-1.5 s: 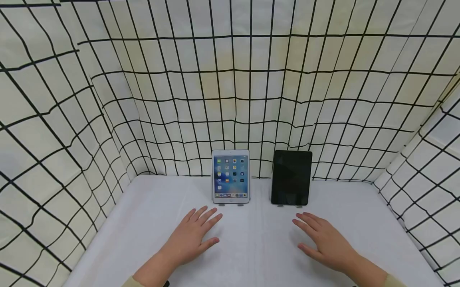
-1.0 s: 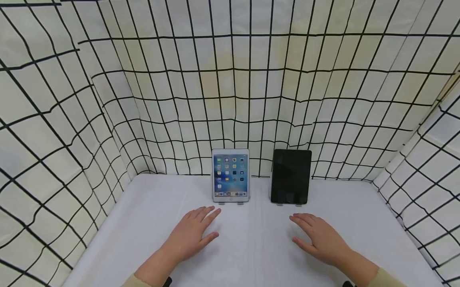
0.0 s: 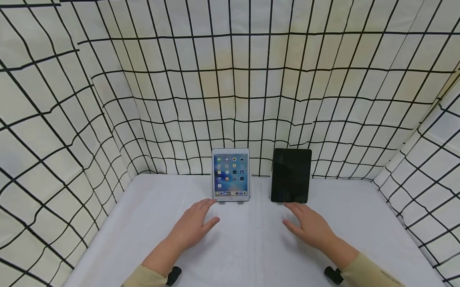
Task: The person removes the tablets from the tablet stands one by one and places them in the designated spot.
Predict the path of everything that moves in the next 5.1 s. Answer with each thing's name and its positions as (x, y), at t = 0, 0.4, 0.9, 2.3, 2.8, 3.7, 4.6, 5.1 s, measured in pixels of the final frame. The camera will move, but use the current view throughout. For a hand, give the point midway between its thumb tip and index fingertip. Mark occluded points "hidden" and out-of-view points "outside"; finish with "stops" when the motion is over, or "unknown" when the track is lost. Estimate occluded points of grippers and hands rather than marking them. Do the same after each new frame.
left hand: (209, 209) (207, 206) (202, 199) (202, 180) (204, 175) (205, 174) (203, 176) (202, 177)
right hand: (274, 212) (269, 207) (260, 200) (246, 181) (242, 173) (238, 170) (240, 174) (241, 175)

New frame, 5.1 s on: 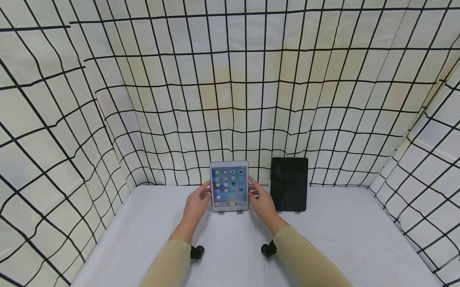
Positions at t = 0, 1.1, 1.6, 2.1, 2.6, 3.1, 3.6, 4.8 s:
white tablet with lit screen: (229, 186) (230, 186) (230, 186) (231, 189) (231, 194) (231, 201) (231, 210) (230, 232)
left hand: (202, 186) (202, 184) (202, 183) (201, 186) (200, 191) (201, 197) (201, 205) (201, 226)
right hand: (240, 184) (241, 183) (241, 183) (241, 185) (242, 189) (243, 195) (243, 202) (240, 224)

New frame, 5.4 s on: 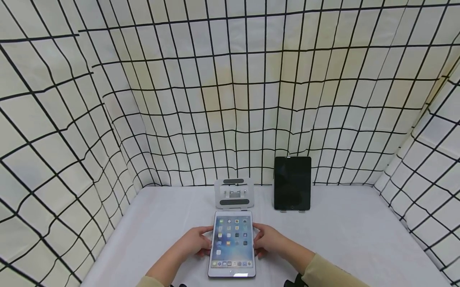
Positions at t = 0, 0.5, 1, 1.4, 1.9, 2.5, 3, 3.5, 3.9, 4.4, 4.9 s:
left hand: (204, 236) (204, 239) (204, 240) (204, 241) (204, 241) (204, 241) (204, 241) (201, 237) (203, 232) (218, 223) (231, 214)
right hand: (243, 234) (243, 237) (243, 236) (243, 236) (243, 240) (243, 240) (243, 240) (247, 234) (254, 227) (268, 219) (282, 212)

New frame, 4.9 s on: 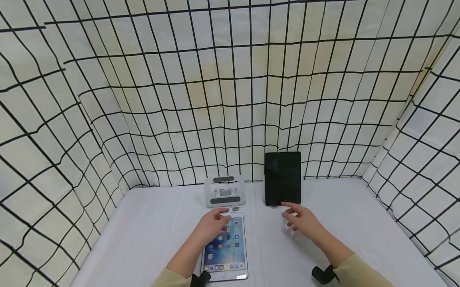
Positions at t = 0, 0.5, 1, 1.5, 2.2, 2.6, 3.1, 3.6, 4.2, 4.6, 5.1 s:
left hand: (222, 213) (228, 205) (235, 194) (246, 185) (255, 179) (257, 175) stops
right hand: (273, 208) (288, 201) (293, 196) (295, 186) (293, 175) (290, 171) (289, 172) (291, 173) (294, 175) stops

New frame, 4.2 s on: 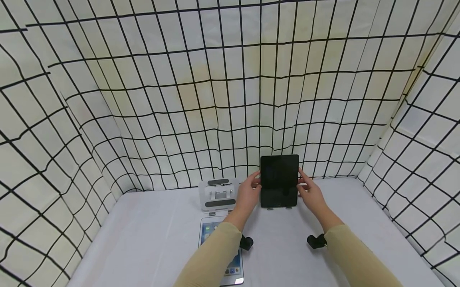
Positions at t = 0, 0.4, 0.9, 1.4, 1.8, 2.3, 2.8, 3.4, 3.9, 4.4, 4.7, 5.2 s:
black tablet with dark screen: (279, 181) (279, 181) (279, 181) (279, 181) (278, 182) (278, 184) (277, 187) (278, 196) (282, 202) (287, 212) (288, 219) (291, 230)
left hand: (251, 177) (251, 174) (251, 175) (251, 176) (250, 176) (249, 178) (249, 181) (249, 190) (251, 196) (256, 206) (257, 212) (258, 223)
right hand: (289, 176) (289, 177) (289, 177) (289, 176) (288, 177) (288, 178) (288, 181) (288, 189) (292, 195) (296, 205) (297, 212) (299, 223)

